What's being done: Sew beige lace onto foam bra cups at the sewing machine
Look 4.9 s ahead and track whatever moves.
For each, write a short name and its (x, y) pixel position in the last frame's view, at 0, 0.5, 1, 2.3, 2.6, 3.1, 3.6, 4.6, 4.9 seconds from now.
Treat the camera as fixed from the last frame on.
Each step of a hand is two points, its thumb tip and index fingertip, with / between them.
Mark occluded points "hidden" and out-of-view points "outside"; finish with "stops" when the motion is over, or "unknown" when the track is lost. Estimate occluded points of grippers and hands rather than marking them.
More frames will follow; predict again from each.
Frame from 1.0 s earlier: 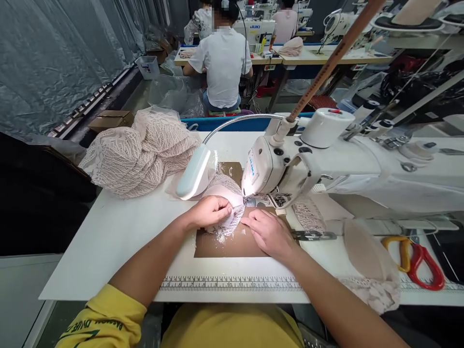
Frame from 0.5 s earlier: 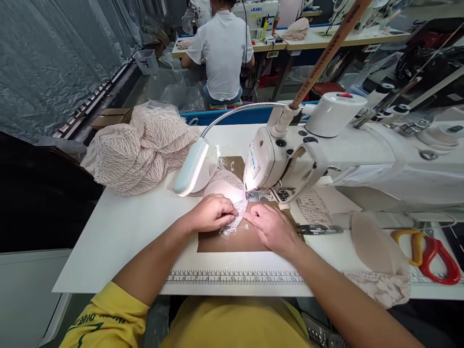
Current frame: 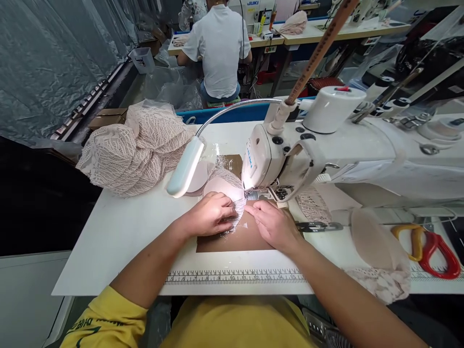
foam bra cup with beige lace: (226, 195) (225, 192) (226, 190) (225, 191) (225, 190) (224, 187) (223, 183) (229, 201) (229, 200)
left hand: (234, 224)/(237, 215) (237, 212)/(242, 208) (241, 212)/(247, 203) (242, 217)/(246, 203) (241, 218)/(246, 204) (242, 212)/(247, 201) (239, 206)/(246, 200) (243, 221)/(239, 211) (238, 231)/(245, 217)
right hand: (258, 214)/(244, 207) (258, 216)/(245, 212) (260, 213)/(247, 207) (261, 226)/(246, 225) (261, 226)/(247, 225) (261, 222)/(249, 222) (260, 210)/(247, 202) stops

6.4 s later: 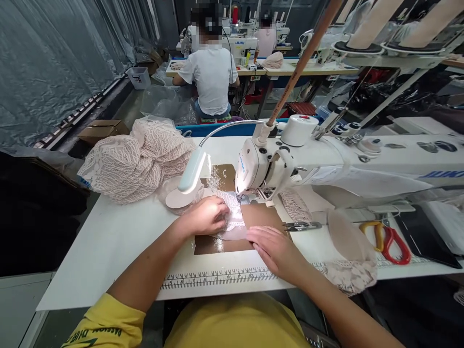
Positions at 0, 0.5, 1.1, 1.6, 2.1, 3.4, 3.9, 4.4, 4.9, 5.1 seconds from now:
foam bra cup with beige lace: (226, 215) (223, 205) (220, 199) (218, 193) (215, 189) (230, 239) (222, 241) (224, 254) stops
black metal thread snips: (302, 225) (302, 225) (302, 225) (302, 225) (302, 225) (293, 224) (296, 225) (240, 220) (233, 226) (236, 226)
left hand: (225, 221)/(230, 215) (238, 226)/(240, 212) (238, 220)/(239, 208) (233, 213)/(239, 205) (225, 207)/(235, 198) (228, 240)/(237, 225) (221, 218)/(221, 215) (230, 230)/(234, 229) (232, 233)/(232, 237) (233, 234)/(226, 241)
right hand: (258, 243)/(245, 237) (252, 237)/(245, 233) (248, 230)/(243, 228) (247, 223)/(241, 220) (243, 217)/(237, 212) (300, 225)/(289, 223) (301, 231)/(290, 220) (242, 223)/(233, 214) (236, 228)/(231, 227) (237, 227)/(233, 228)

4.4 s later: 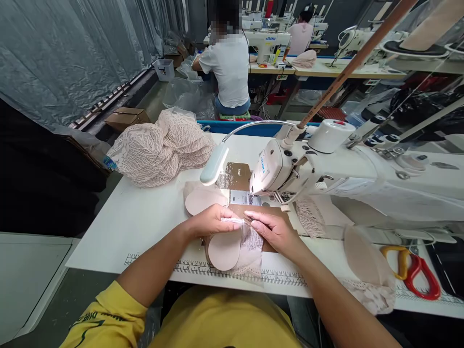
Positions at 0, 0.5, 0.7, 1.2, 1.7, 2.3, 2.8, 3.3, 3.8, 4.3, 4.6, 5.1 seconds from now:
foam bra cup with beige lace: (232, 249) (231, 253) (232, 254) (231, 259) (236, 261) (243, 253) (247, 248) (276, 255) stops
foam bra cup with beige lace: (204, 199) (204, 199) (204, 199) (204, 199) (204, 199) (204, 199) (214, 207) (216, 234) (219, 238) (219, 245) stops
black metal thread snips: (251, 219) (244, 224) (247, 224) (247, 220) (249, 225) (264, 231) (260, 224) (257, 217) (249, 214) (251, 214) (248, 215) (242, 219)
left hand: (241, 227)/(243, 227) (243, 231)/(241, 235) (244, 231)/(235, 237) (245, 234)/(231, 238) (225, 231)/(233, 223) (225, 242)/(226, 232) (221, 203)/(221, 186) (229, 209)/(225, 209) (225, 212)/(227, 206) (239, 224)/(233, 225) (239, 223)/(236, 226) (236, 230)/(232, 230)
right hand: (253, 222)/(244, 213) (246, 227)/(241, 225) (247, 226)/(243, 226) (243, 224)/(240, 222) (243, 231)/(242, 227) (250, 231)/(244, 230) (251, 243)/(236, 241) (246, 224)/(241, 209) (240, 219)/(243, 222) (242, 217)/(238, 215) (244, 219)/(237, 215) (236, 222)/(233, 211)

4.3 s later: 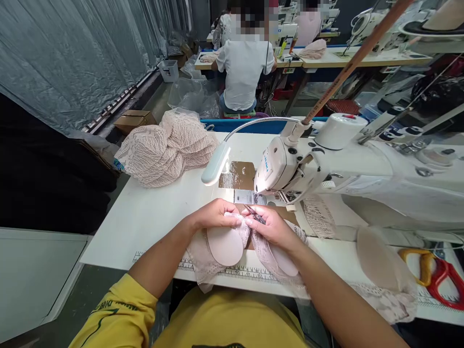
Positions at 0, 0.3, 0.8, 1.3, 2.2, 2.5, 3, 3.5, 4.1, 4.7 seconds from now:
foam bra cup with beige lace: (222, 246) (222, 245) (224, 249) (218, 242) (224, 241) (225, 242) (226, 247) (244, 233) (247, 231) (239, 217)
black metal thread snips: (255, 214) (252, 216) (246, 220) (249, 215) (245, 217) (244, 217) (245, 219) (266, 216) (265, 219) (260, 218)
left hand: (243, 224)/(237, 224) (243, 223)/(240, 226) (240, 230)/(236, 230) (230, 220)/(227, 219) (241, 220)/(240, 221) (244, 223)/(237, 226) (246, 227)/(237, 228) (235, 212)/(228, 213) (256, 224)/(257, 212) (243, 214)/(254, 200)
right hand: (246, 217)/(242, 215) (248, 219)/(242, 215) (240, 222)/(237, 210) (239, 218)/(238, 218) (242, 220)/(239, 215) (241, 219)/(241, 220) (241, 218)/(243, 218) (263, 219)/(261, 219) (269, 220)/(259, 215) (268, 221)/(256, 208)

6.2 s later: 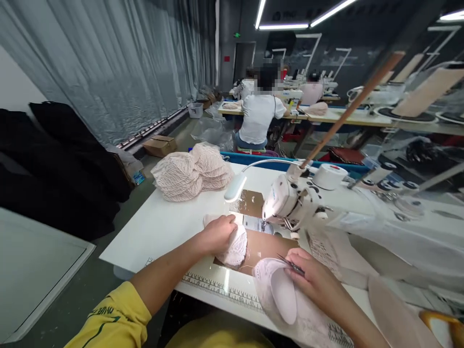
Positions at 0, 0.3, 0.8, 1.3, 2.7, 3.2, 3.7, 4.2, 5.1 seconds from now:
foam bra cup with beige lace: (281, 294) (232, 265) (213, 149) (208, 156) stops
foam bra cup with beige lace: (231, 244) (193, 259) (181, 163) (180, 168) (176, 166) stops
black metal thread snips: (294, 267) (237, 237) (211, 164) (291, 261) (254, 270) (222, 228) (206, 254) (267, 262) (304, 275)
foam bra cup with loose lace: (397, 317) hidden hidden hidden (240, 297) (200, 284) (180, 288) (181, 295) hidden
beige lace and mesh piece: (335, 256) (335, 256) hidden hidden (240, 249) (208, 219) (202, 236) (202, 237) (174, 225)
left hand: (228, 235)/(235, 232) (188, 246)/(183, 245) (177, 160)/(178, 155) (190, 182)/(189, 164) (242, 322)/(250, 298) (203, 251)/(212, 250) (198, 271)/(211, 257) (195, 263)/(197, 275) (196, 258)/(199, 235)
right hand: (285, 264)/(288, 271) (230, 237)/(228, 248) (211, 161)/(206, 154) (290, 260)/(282, 255) (240, 283)/(247, 283) (212, 235)/(224, 243) (201, 258)/(200, 260) (262, 268)/(260, 259) unknown

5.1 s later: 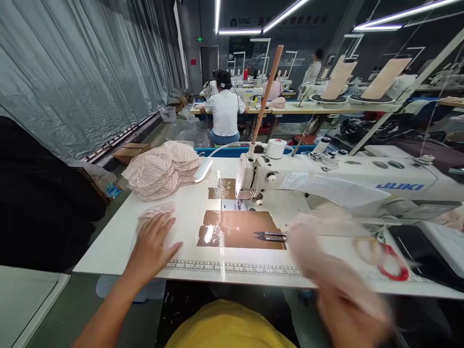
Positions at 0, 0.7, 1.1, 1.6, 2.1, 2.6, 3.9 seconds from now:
foam bra cup with loose lace: hidden (227, 258) (237, 278) (236, 256) (231, 242) (235, 237) (226, 257)
left hand: (179, 242)/(180, 222) (209, 266)/(220, 269) (229, 284)/(232, 237) (227, 250)/(224, 261) (197, 229)/(225, 240) (217, 278)/(212, 281) (228, 241)/(223, 248)

